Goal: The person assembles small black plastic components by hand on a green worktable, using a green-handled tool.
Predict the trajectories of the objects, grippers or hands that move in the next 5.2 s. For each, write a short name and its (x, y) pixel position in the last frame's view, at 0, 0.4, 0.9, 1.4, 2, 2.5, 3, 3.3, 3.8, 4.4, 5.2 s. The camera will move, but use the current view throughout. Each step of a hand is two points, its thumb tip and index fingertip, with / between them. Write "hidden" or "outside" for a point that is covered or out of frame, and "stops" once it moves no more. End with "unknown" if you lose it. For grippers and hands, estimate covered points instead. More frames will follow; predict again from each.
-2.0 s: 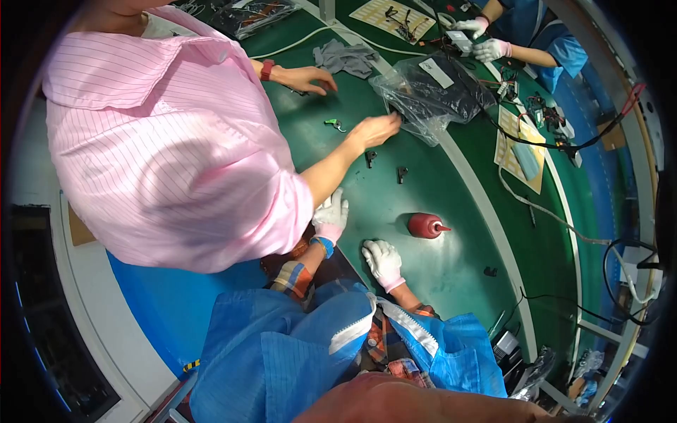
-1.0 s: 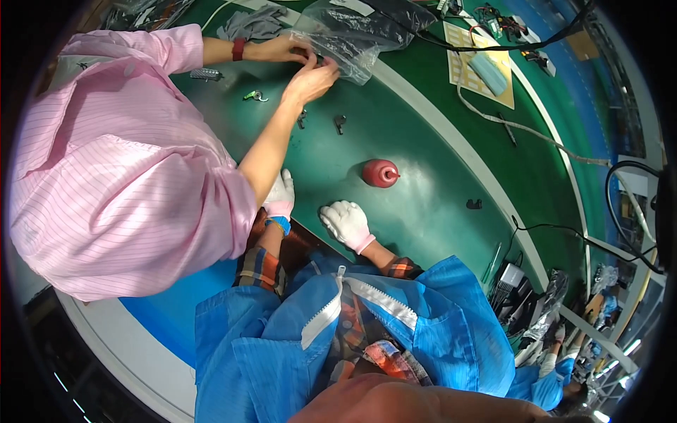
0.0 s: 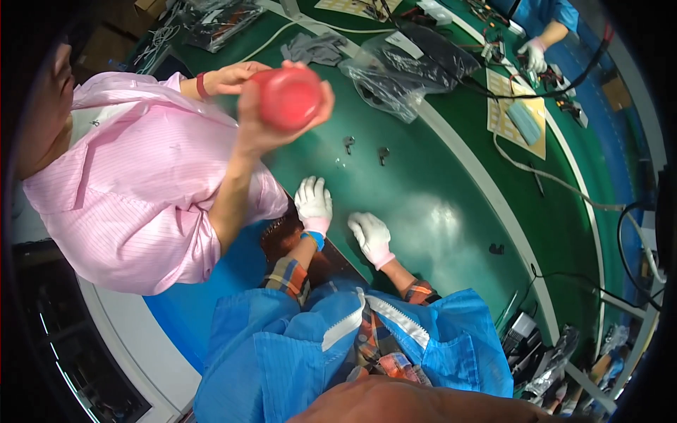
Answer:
silver sticker strip: (268, 85) (268, 85) (260, 88) (269, 103) (318, 191) (347, 203) (362, 204) (360, 203) (365, 207) (366, 207) (367, 218)
left hand: (326, 193)/(321, 180) (332, 196)/(327, 182) (329, 197)/(323, 184) (331, 194)/(325, 183) (308, 195)/(318, 189) (328, 196)/(349, 184) (339, 193)/(360, 184) (338, 194)/(360, 185) (339, 194)/(365, 189) (345, 193)/(366, 188) (345, 204)/(364, 200)
right hand: (352, 228)/(354, 221) (286, 98)/(293, 90) (272, 93)/(278, 86) (277, 105)/(281, 101) (332, 207)/(335, 194) (355, 241)/(366, 219) (393, 224)/(407, 203) (382, 236)/(394, 216) (381, 243)/(387, 232) (388, 240)/(391, 233) (391, 242)/(387, 246)

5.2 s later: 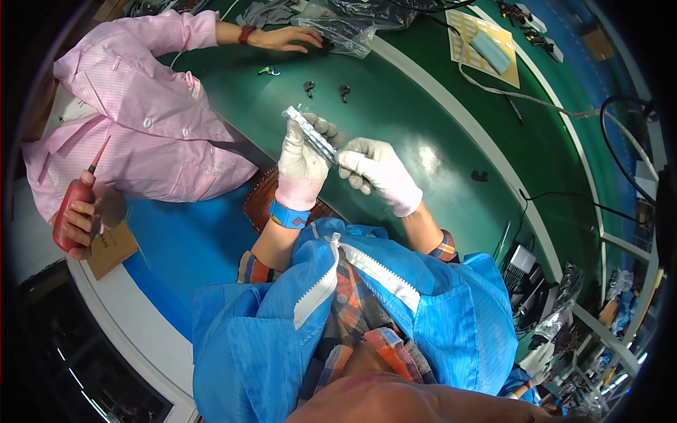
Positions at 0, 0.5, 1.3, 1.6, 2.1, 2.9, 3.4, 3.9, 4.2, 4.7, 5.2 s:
silver sticker strip: (311, 134) (313, 146) (301, 131) (300, 132) (297, 144) (314, 154) (323, 154) (318, 147) (319, 147) (371, 118) (391, 95)
left hand: (289, 126)/(308, 119) (297, 133)/(308, 127) (273, 122)/(295, 117) (273, 124)/(296, 118) (275, 130)/(290, 130) (296, 142)/(311, 145) (303, 145)/(322, 149) (294, 141)/(319, 147) (296, 141)/(320, 147) (327, 140)/(346, 141) (330, 153)/(342, 153)
right hand: (343, 157)/(341, 165) (346, 160)/(343, 169) (333, 156)/(334, 156) (331, 156)/(338, 158) (336, 158)/(335, 162) (335, 165)/(328, 172) (336, 167)/(332, 169) (335, 166)/(330, 167) (337, 167)/(330, 166) (382, 138)/(374, 137) (399, 105)/(396, 108)

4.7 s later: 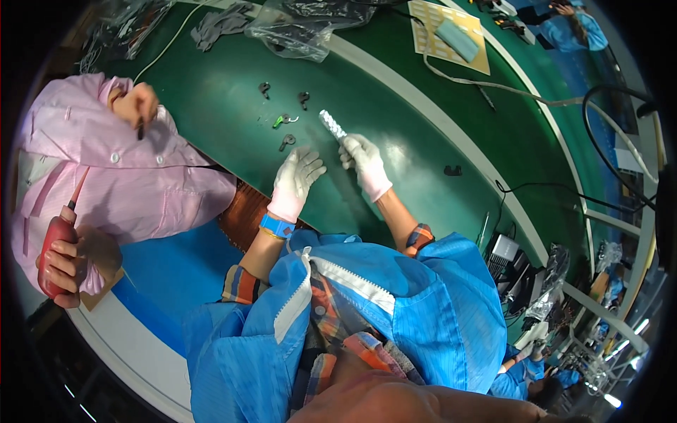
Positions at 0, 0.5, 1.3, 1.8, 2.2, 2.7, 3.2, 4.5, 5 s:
silver sticker strip: (333, 127) (354, 98) stops
pair of white gloves with pink cuffs: hidden hidden hidden hidden (289, 229) (391, 195) (438, 157) stops
left hand: (292, 153)/(311, 151) (296, 164)/(309, 163) (298, 168)/(310, 165) (280, 173)/(285, 162) (274, 207)/(283, 190) (326, 279)/(339, 268) (268, 296)/(271, 281) (263, 420)/outside (252, 395)/outside
right hand: (347, 144)/(340, 144) (364, 107)/(362, 110) (371, 123)/(381, 113) (292, 187)/(283, 176) (301, 214)/(301, 193) (427, 164)/(423, 160) (401, 164)/(403, 158) (324, 207)/(325, 206) (316, 204)/(315, 201)

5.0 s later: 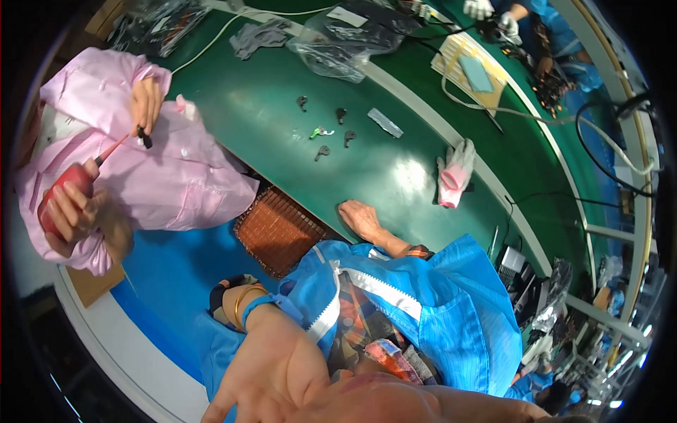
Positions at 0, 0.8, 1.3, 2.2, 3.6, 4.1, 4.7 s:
left hand: (317, 381)/(320, 419) (339, 255)/(341, 243) (337, 254)/(341, 243) (334, 256)/(339, 246) (335, 258)/(342, 244) (326, 211)/(330, 202) (318, 140)/(317, 129)
right hand: (343, 215)/(342, 213) (345, 211)/(346, 209) (345, 211)/(346, 209) (342, 212)/(343, 210) (339, 213)/(341, 213) (339, 179)/(339, 178) (340, 137)/(339, 133)

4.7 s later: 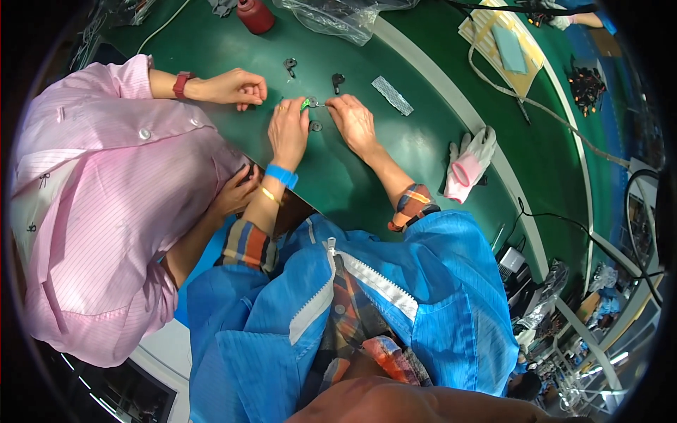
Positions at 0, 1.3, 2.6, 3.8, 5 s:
small green-handled tool: (309, 104) (325, 136) (331, 164) (331, 166) (325, 163)
left hand: (306, 115)/(304, 102) (311, 137)/(314, 134) (325, 173)/(330, 163) (341, 178)/(340, 167) (339, 174)/(337, 163)
right hand: (332, 112)/(330, 107) (340, 140)/(342, 125) (362, 162)/(364, 151) (356, 174)/(359, 168) (365, 168)/(368, 165)

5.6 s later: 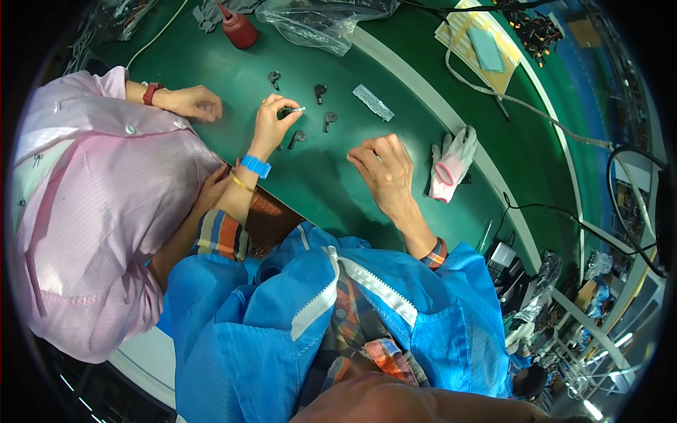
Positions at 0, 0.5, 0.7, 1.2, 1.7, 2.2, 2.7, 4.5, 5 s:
small black plastic component: (281, 136) (281, 136) (281, 136) (284, 137) (314, 155) (335, 185) (353, 205) (364, 226) (365, 230)
left hand: (297, 113)/(295, 107) (280, 119)/(273, 114) (278, 144)/(270, 141) (283, 147)/(281, 144) (322, 167)/(321, 156) (339, 192)/(334, 175) (353, 205)/(349, 186) (369, 225)/(370, 211) (367, 226)/(370, 210)
right hand: (353, 158)/(355, 154) (351, 154)/(351, 150) (346, 158)/(347, 154) (342, 164)/(343, 159) (349, 168)/(350, 161) (363, 188)/(364, 185) (368, 202)/(368, 201) unknown

